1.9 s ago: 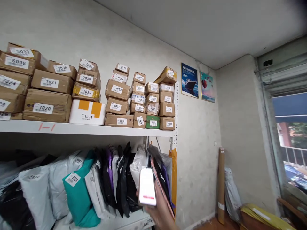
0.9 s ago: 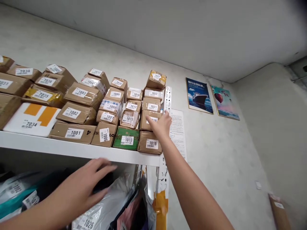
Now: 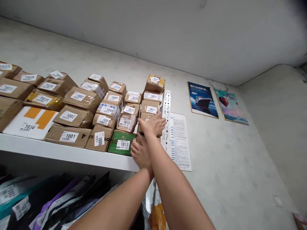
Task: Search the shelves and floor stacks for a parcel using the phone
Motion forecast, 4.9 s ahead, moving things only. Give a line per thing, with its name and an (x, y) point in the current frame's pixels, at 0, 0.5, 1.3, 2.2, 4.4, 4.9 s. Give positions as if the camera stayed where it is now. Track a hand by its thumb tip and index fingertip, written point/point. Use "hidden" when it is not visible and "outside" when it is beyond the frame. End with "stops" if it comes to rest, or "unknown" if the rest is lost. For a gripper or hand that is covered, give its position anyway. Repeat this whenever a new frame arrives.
brown cardboard box labeled 1019: (145, 143) (145, 143) (146, 146) (147, 151) hidden (45, 186)
stack of four small cardboard boxes: (153, 105) (153, 104) (155, 103) (155, 100) (154, 104) (154, 104)
left hand: (154, 142)/(138, 134) (149, 139)/(139, 134) (149, 151)/(139, 135) (159, 156)/(142, 139) unknown
right hand: (140, 118)/(158, 113) (140, 118)/(158, 112) (144, 116)/(160, 112) (147, 113)/(163, 109) (143, 118)/(158, 112) (143, 119)/(159, 112)

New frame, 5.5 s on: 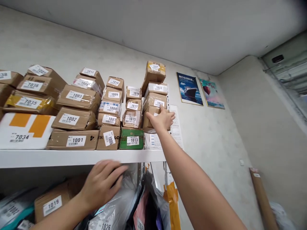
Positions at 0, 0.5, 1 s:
stack of four small cardboard boxes: (156, 98) (155, 99) (154, 110)
left hand: (110, 175)/(114, 168) (150, 148)/(144, 144) (142, 147)/(142, 145)
right hand: (148, 113)/(161, 105) (147, 115)/(161, 107) (147, 128)/(159, 119)

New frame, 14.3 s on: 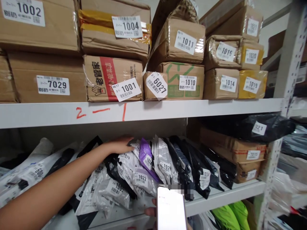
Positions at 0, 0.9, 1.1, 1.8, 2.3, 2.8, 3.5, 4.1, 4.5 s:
smartphone: hidden (153, 205) (152, 207) (158, 214) (160, 213) (158, 212) (159, 206) (159, 207) (158, 216)
small white mailer bag labeled 1019: (127, 164) (126, 169) (128, 169) (127, 168) (129, 171) (128, 168) (131, 174) stops
small white mailer bag labeled 1022: (142, 180) (142, 180) (142, 180) (142, 180) (142, 180) (142, 180) (146, 165) (145, 169) (145, 170)

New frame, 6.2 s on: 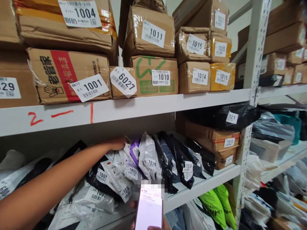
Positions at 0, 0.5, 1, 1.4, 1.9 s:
smartphone: hidden hidden (148, 209) (144, 220) (122, 219)
left hand: (123, 147)/(130, 149) (126, 154)/(115, 157) (131, 156)/(123, 155) (119, 176)/(124, 171) (122, 169)/(124, 164)

